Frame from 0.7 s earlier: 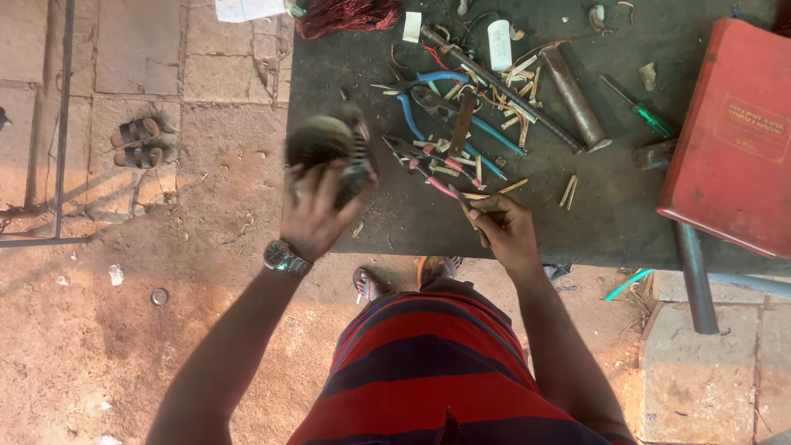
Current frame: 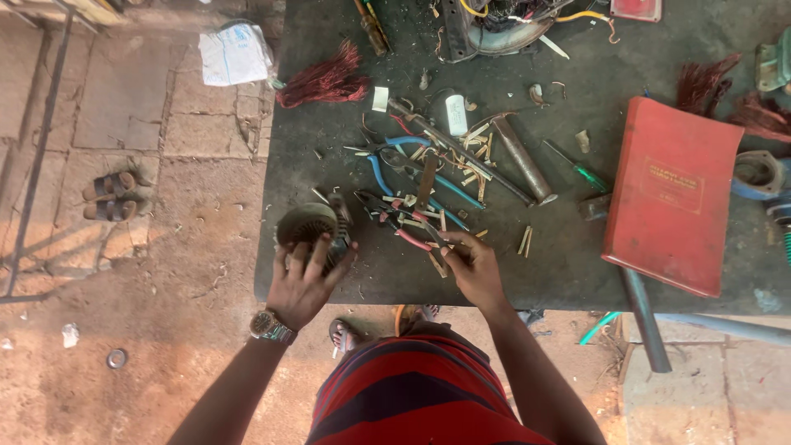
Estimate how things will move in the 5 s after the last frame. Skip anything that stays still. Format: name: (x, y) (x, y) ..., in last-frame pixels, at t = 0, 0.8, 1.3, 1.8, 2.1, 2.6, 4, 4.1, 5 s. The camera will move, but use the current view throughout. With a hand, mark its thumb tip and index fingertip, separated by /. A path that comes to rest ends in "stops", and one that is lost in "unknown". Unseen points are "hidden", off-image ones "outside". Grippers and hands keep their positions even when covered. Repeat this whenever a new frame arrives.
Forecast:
finned metal motor housing: (314, 235) (334, 240) (331, 234) (328, 228) (333, 225) (328, 228) (306, 190) (312, 195) (297, 204)
small metal knife: (442, 240) (432, 230) (416, 238) (407, 263) (466, 235) (475, 254) (479, 240) (484, 238) (470, 245)
left hand: (328, 280)/(355, 251) (341, 279)/(374, 259) (348, 267)/(362, 236) (353, 287)/(361, 231) (368, 245)/(275, 206) (359, 251)/(288, 207) (208, 223)/(293, 192) (204, 223)/(299, 187) (197, 229)/(292, 184)
right hand: (444, 250)/(441, 236) (435, 239)/(431, 216) (416, 237)/(403, 225) (418, 270)/(406, 260) (465, 242)/(460, 225) (480, 270)/(480, 256) (480, 253)/(478, 239) (484, 252)/(486, 238) (472, 265)/(479, 244)

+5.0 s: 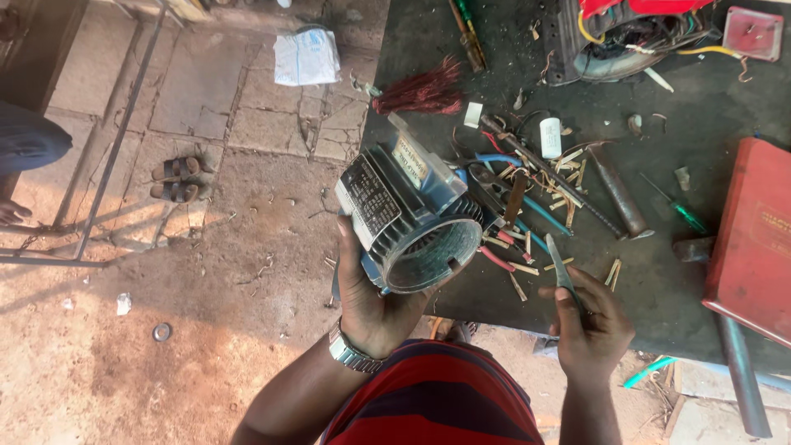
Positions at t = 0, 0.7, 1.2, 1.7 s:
finned metal motor housing: (410, 213) (413, 242) (410, 264) (421, 259)
left hand: (335, 227)/(409, 193) (391, 238)/(407, 230) (422, 271)/(406, 242) (425, 250)/(416, 208)
right hand: (563, 293)/(572, 272) (443, 266)/(461, 222) (439, 256)/(437, 240) (507, 204)/(524, 195)

